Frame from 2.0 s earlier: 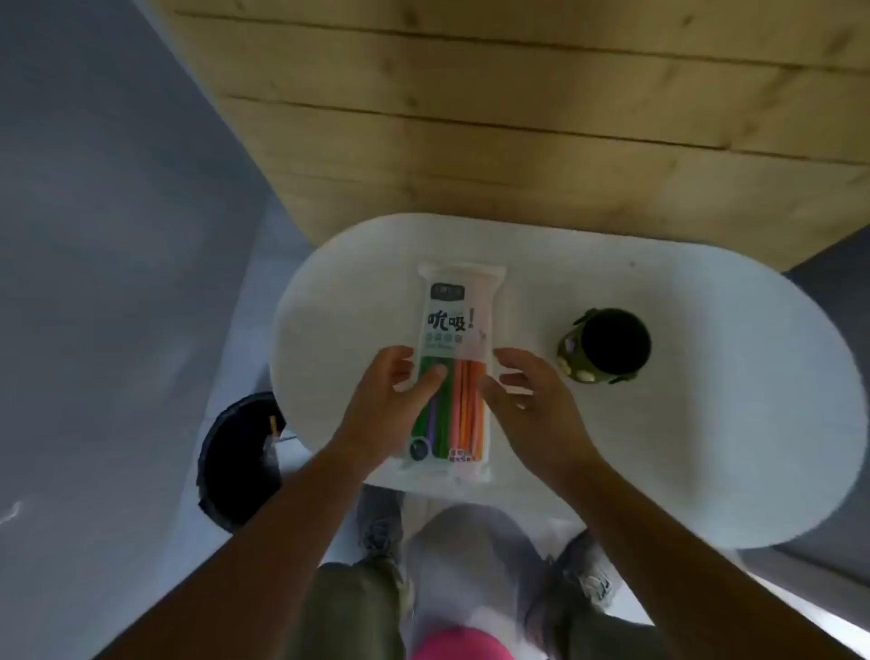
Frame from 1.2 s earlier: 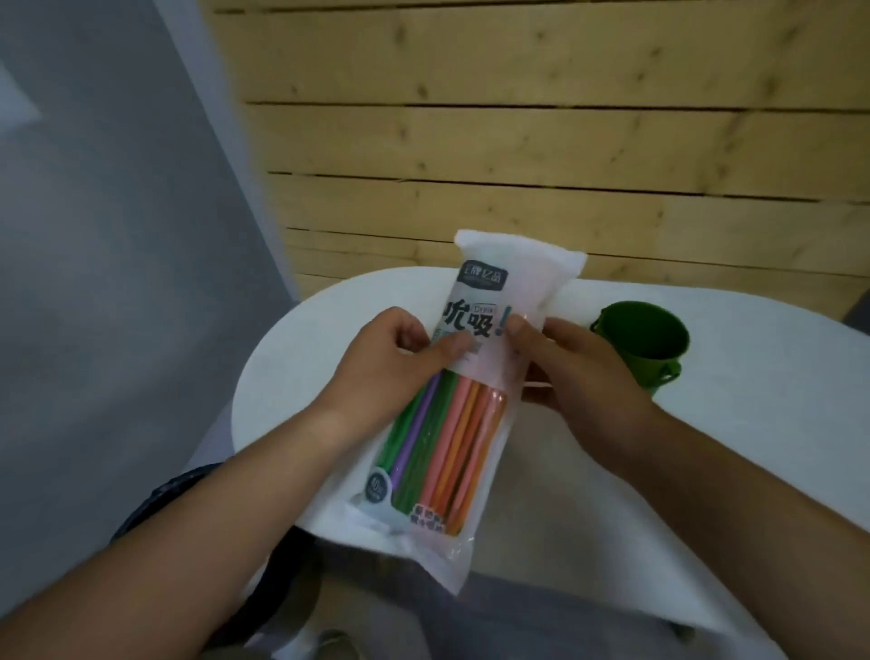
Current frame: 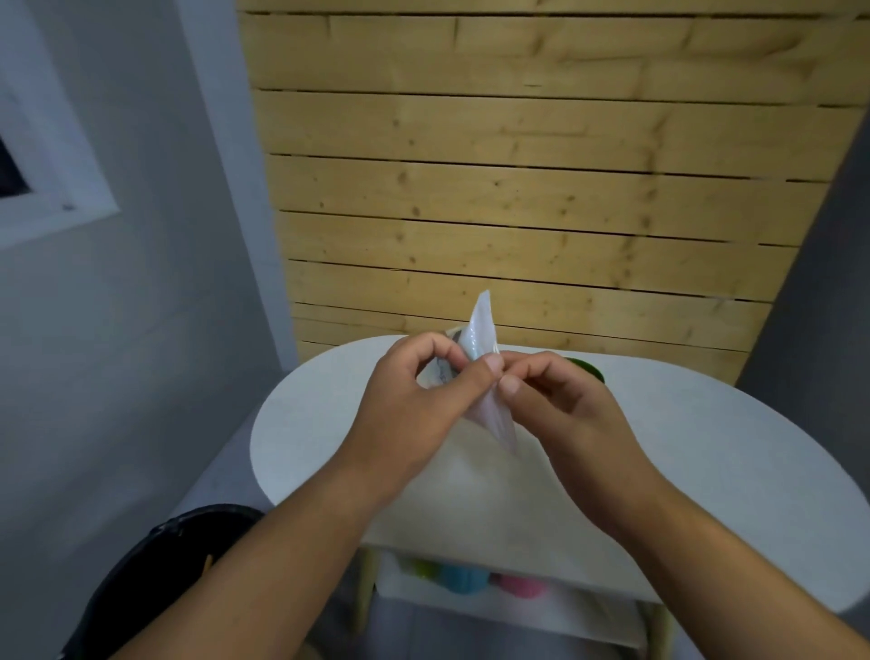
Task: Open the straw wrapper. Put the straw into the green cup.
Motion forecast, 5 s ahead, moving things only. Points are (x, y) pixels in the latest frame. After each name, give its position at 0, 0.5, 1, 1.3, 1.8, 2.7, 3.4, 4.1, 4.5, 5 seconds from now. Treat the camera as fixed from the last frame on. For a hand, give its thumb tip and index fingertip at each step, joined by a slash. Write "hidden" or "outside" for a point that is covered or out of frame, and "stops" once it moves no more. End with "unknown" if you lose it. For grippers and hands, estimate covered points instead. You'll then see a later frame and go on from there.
plastic straw package: (476, 367) (477, 381) (483, 376) (481, 382) (495, 368) (431, 274) (403, 354) (380, 354) (376, 355) (384, 359)
green and orange straw bunch: hidden hidden hidden hidden hidden hidden (550, 381) (541, 357) (561, 347) (611, 352)
left hand: (498, 357)/(476, 374) (492, 380)/(498, 386) (488, 381)/(489, 403) (476, 376)/(477, 398) (456, 357)/(469, 403) (513, 319)/(491, 289) (452, 348)/(458, 334) (430, 339)/(434, 322) (426, 338)/(426, 323) (437, 344)/(435, 335)
right hand: (504, 384)/(495, 389) (496, 384)/(488, 396) (500, 392)/(501, 402) (512, 375)/(514, 381) (543, 352)/(544, 358) (579, 381)/(532, 375) (554, 375)/(549, 383) (580, 364)/(579, 361) (599, 341)/(591, 348) (605, 337)/(589, 346)

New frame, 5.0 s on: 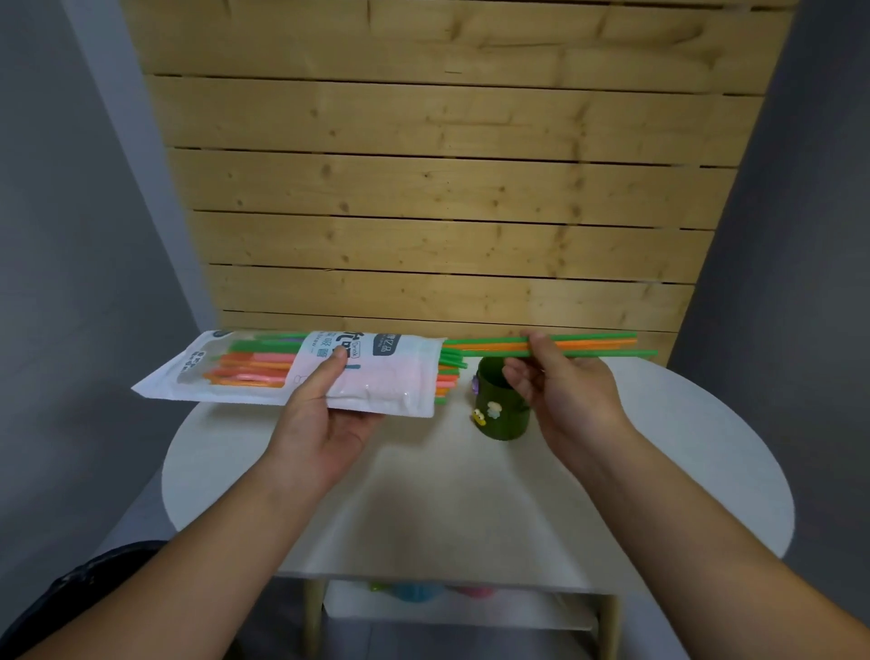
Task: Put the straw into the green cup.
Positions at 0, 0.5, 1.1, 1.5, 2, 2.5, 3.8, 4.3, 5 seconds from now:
plastic straw package: (302, 370) (320, 370) (345, 369) (341, 365) (338, 364) (315, 367) (326, 375) (302, 377) (338, 376)
green and orange straw bunch: (537, 346) (634, 327) (567, 338) stops
mostly green straw bunch: hidden hidden hidden hidden (496, 382) (491, 357) (511, 358) (584, 337) (600, 333)
left hand: (359, 349)/(359, 339) (380, 351)/(380, 344) (399, 356)/(405, 348) (399, 352)/(401, 342) (397, 356)/(400, 343) (377, 348)/(377, 339) (386, 354)/(382, 346) (366, 352)/(365, 345) (401, 358)/(399, 350)
right hand: (532, 330)/(518, 340) (635, 308)/(621, 322) (545, 342)/(560, 350) (503, 371)/(503, 368) (496, 388)/(498, 382) (534, 354)/(533, 357) (517, 341)/(513, 359) (627, 317)/(606, 320) (606, 300)/(598, 318)

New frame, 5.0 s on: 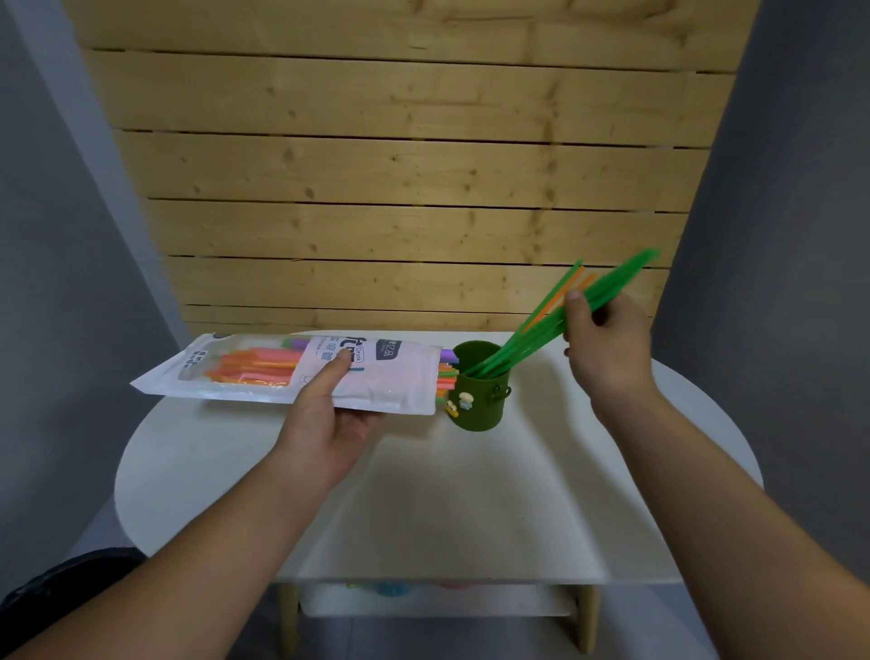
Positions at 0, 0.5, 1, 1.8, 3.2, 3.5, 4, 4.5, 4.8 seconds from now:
plastic straw package: (296, 372) (296, 366) (304, 364) (297, 365) (288, 367) (277, 368) (258, 372) (267, 373) (285, 372)
mostly green straw bunch: (560, 318) (538, 332) stops
purple, blue and green straw bunch: hidden hidden hidden (466, 364) (464, 347) (479, 338) (545, 328) (600, 318) (604, 320)
left hand: (363, 351)/(363, 342) (358, 347)/(360, 338) (366, 349)/(369, 336) (361, 348)/(365, 336) (351, 344)/(355, 336) (341, 345)/(346, 336) (323, 347)/(326, 341) (334, 350)/(334, 343) (350, 353)/(351, 344)
right hand: (574, 285)/(565, 303) (519, 340)/(541, 357) (462, 358)/(454, 366) (479, 358)/(475, 356) (477, 330)/(467, 341) (511, 321)/(498, 331) (581, 312)/(577, 315) (638, 297)/(635, 306) (645, 294)/(642, 306)

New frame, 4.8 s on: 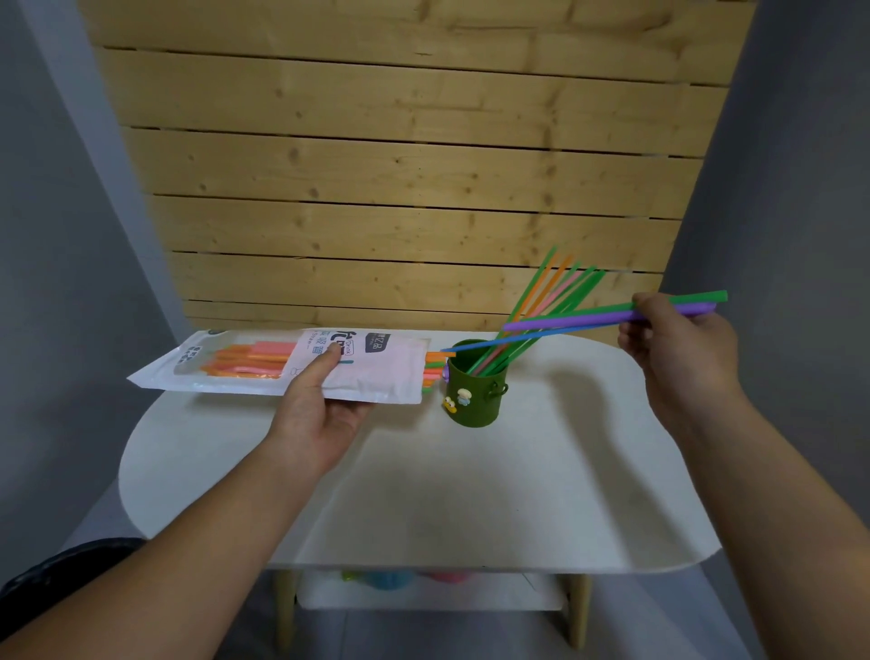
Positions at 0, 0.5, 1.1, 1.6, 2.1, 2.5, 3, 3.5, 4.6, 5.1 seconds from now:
plastic straw package: (290, 365) (316, 364) (310, 366) (297, 367) (296, 367) (302, 359) (302, 358) (292, 358) (287, 360) (275, 362)
purple, blue and green straw bunch: (598, 318) (639, 302) (555, 324) (534, 331) (520, 332) stops
pink, orange and yellow straw bunch: hidden hidden hidden hidden hidden hidden (458, 367) (455, 365) (459, 352) (482, 337)
left hand: (353, 347)/(354, 339) (381, 349)/(380, 341) (375, 352)/(375, 343) (362, 353)/(365, 346) (361, 349)/(363, 342) (364, 346)/(369, 333) (363, 347)/(367, 334) (357, 346)/(358, 335) (349, 343)/(355, 334) (341, 344)/(344, 338)
right hand: (638, 296)/(635, 306) (669, 276)/(663, 283) (557, 290)/(558, 300) (538, 298)/(549, 300) (530, 330)/(561, 326) (462, 361)/(457, 374) (469, 372)/(464, 369) (466, 354)/(468, 353) (466, 328)/(455, 353) (511, 315)/(494, 325)

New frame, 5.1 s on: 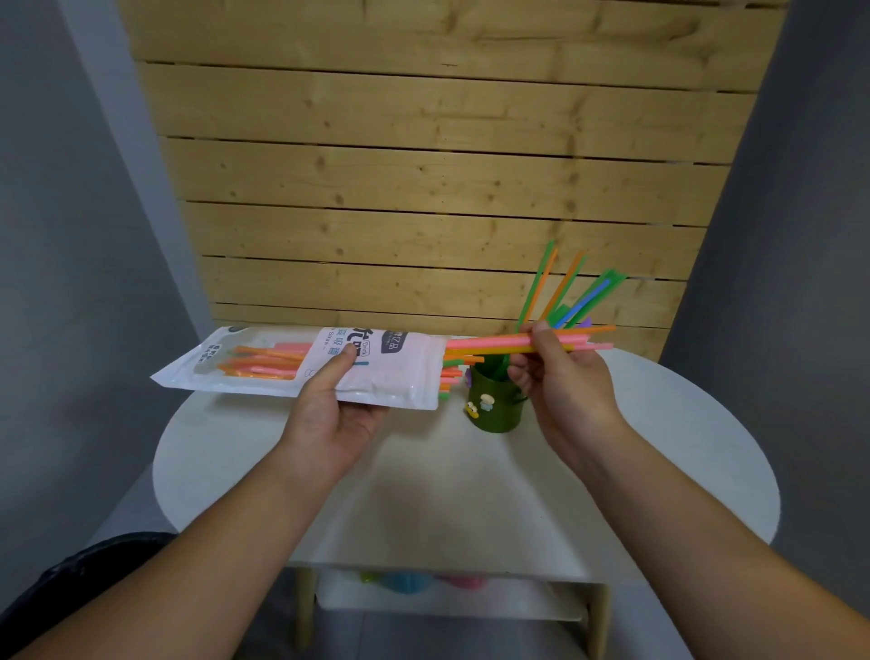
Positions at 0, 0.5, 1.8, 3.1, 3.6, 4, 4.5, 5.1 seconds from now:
plastic straw package: (306, 365) (299, 371) (324, 368) (322, 368) (333, 364) (324, 361) (314, 367) (316, 367)
pink, orange and yellow straw bunch: (510, 343) (586, 336) (575, 325) (552, 326) stops
mostly orange straw bunch: hidden hidden hidden hidden (480, 375) (484, 371) (492, 356) (498, 351)
left hand: (369, 348)/(372, 342) (364, 354)/(364, 345) (385, 356)/(387, 348) (382, 355)/(387, 346) (391, 354)/(395, 344) (386, 351)/(388, 341) (375, 351)/(379, 343) (376, 349)/(378, 341)
right hand: (537, 322)/(520, 331) (650, 310)/(617, 321) (580, 288)/(576, 315) (533, 338)/(566, 340) (485, 360)/(479, 374) (498, 374)/(494, 373) (513, 350)/(516, 350) (506, 335)/(484, 336)

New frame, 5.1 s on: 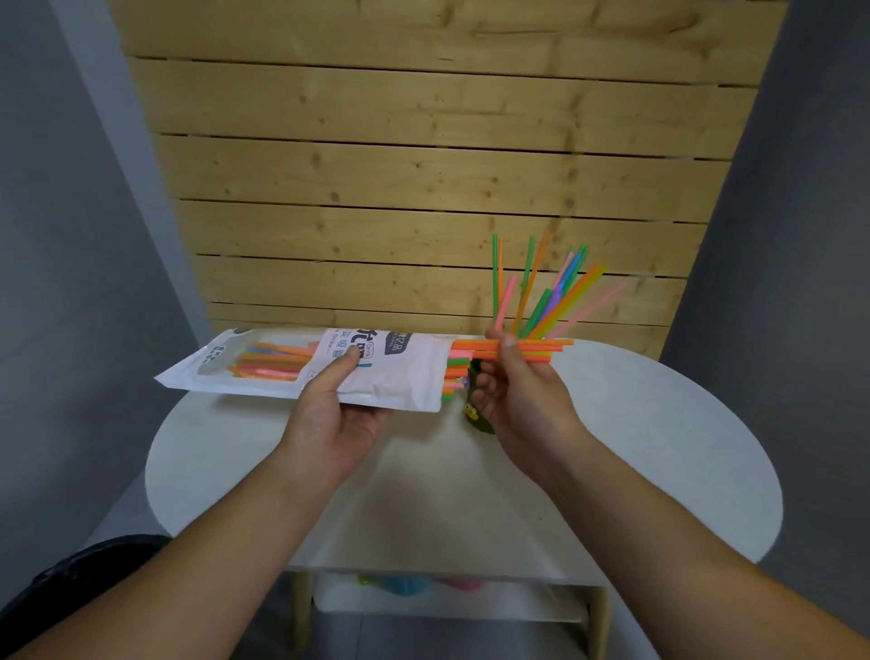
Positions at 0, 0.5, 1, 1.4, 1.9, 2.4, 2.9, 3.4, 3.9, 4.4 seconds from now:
mostly orange straw bunch: (495, 350) (539, 326) (618, 319) (589, 330) (556, 342) (565, 337) stops
pink, blue and orange straw bunch: hidden hidden hidden hidden hidden hidden (476, 379) (484, 371) (483, 364) (481, 354)
left hand: (371, 349)/(373, 341) (358, 347)/(360, 341) (355, 348)/(355, 342) (368, 352)/(369, 344) (371, 350)/(375, 342) (376, 349)/(380, 339) (381, 348)/(386, 334) (377, 349)/(380, 339) (370, 348)/(374, 338) (363, 344)/(365, 337)
right hand: (504, 334)/(481, 335) (576, 306)/(547, 309) (684, 294)/(646, 303) (618, 292)/(598, 310) (552, 319)/(554, 335) (503, 373)/(508, 391) (472, 377)/(468, 376) (501, 353)/(498, 357) (509, 344)/(507, 351) (485, 336)/(463, 360)

